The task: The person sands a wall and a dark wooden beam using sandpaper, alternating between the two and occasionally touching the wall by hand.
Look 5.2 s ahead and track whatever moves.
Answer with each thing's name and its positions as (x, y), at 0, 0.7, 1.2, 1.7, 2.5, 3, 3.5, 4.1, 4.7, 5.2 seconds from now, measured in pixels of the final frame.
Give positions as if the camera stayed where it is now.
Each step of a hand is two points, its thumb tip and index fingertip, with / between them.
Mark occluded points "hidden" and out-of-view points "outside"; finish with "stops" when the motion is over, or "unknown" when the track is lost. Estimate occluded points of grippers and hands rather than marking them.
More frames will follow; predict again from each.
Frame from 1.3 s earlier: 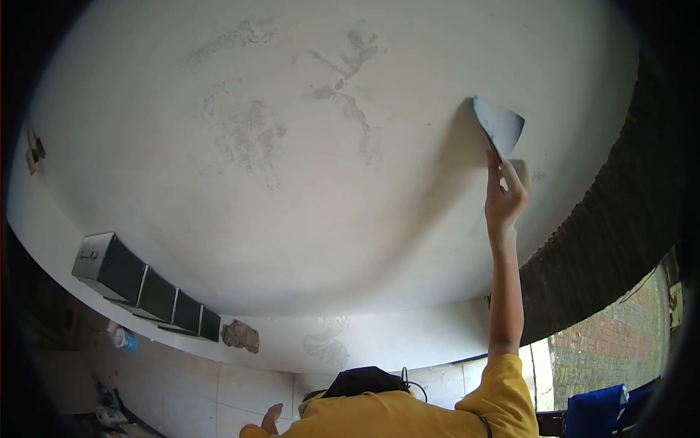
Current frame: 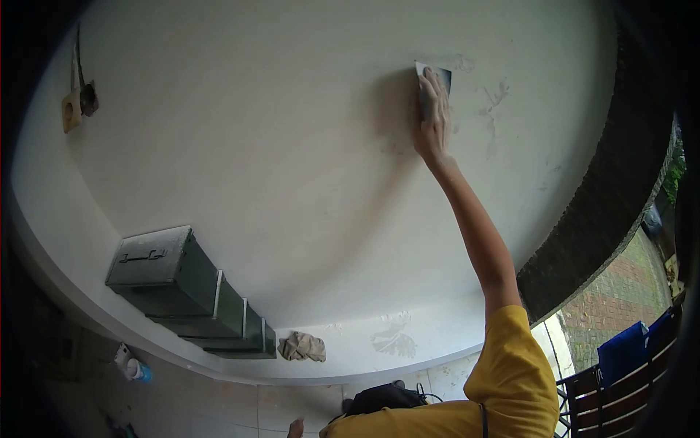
blue-backed sandpaper sheet: (435, 80) (362, 29) (384, 174) (398, 226) (410, 284) (408, 217) (366, 152) (371, 198) (373, 219) (371, 120)
right hand: (422, 103)/(424, 77) (341, 42)/(333, 10) (369, 184)/(370, 162) unknown

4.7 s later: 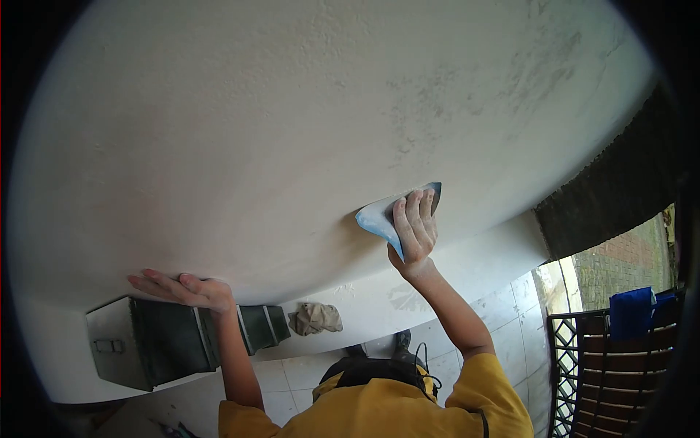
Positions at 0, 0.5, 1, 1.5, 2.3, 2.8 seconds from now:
blue-backed sandpaper sheet: (397, 215) (438, 25) (402, 189) (412, 311) (478, 362) (467, 320)
right hand: (392, 216)/(396, 196) (388, 27)/outside (399, 199)/(401, 171) (409, 313)/(411, 308) (476, 358)/(475, 361) (466, 319)/(464, 318)

